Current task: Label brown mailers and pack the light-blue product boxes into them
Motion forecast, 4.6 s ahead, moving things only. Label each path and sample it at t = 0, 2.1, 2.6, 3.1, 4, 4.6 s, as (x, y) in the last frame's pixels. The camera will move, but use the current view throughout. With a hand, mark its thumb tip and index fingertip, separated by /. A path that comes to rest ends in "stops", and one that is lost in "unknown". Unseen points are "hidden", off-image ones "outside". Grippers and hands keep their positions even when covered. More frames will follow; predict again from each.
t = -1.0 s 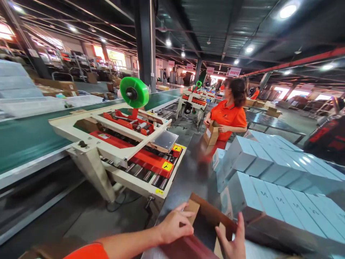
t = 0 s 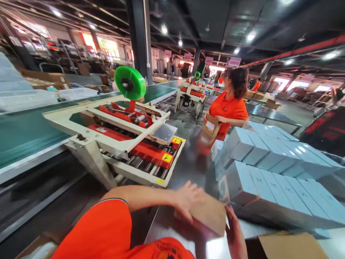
brown cardboard mailer: (204, 214) (199, 198) (176, 192) (183, 196) (185, 201) (195, 209)
light-blue product box: (240, 183) (240, 183) (240, 183) (233, 173) (203, 171) (193, 210)
left hand: (191, 225)/(207, 197) (175, 192)/(180, 189) (169, 170)/(172, 167) (175, 173)/(180, 170) (178, 173)/(181, 170) (184, 201)/(183, 205)
right hand: (231, 217)/(225, 208) (219, 206)/(215, 201) (180, 199)/(188, 180) (232, 187)/(239, 177) (216, 194)/(220, 181) (205, 212)/(213, 197)

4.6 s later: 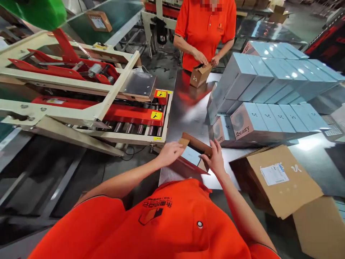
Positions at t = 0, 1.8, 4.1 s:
brown cardboard mailer: (193, 155) (188, 119) hidden
left hand: (182, 151)/(182, 154) (174, 153)/(176, 152) (185, 153)/(187, 151)
right hand: (202, 154)/(209, 141) (192, 125)/(202, 114) outside

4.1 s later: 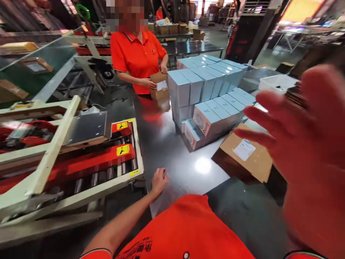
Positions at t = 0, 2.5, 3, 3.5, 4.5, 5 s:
brown cardboard mailer: (249, 151) (169, 181) (167, 179) (167, 196) (130, 173) (138, 173)
light-blue product box: (193, 135) (193, 135) (193, 135) (193, 135) (191, 134) (185, 132)
left hand: (168, 172)/(170, 169) (162, 163)/(160, 160) (162, 163)/(162, 160) (159, 195)/(156, 187) (139, 153)/(142, 144) (146, 150)/(151, 147)

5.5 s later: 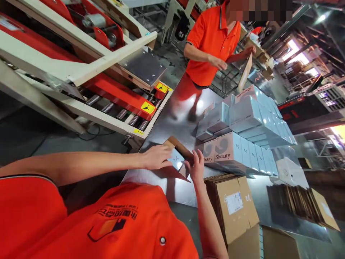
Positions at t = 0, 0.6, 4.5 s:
right hand: (186, 163)/(192, 152) (178, 171)/(188, 159) (222, 156)/(228, 151)

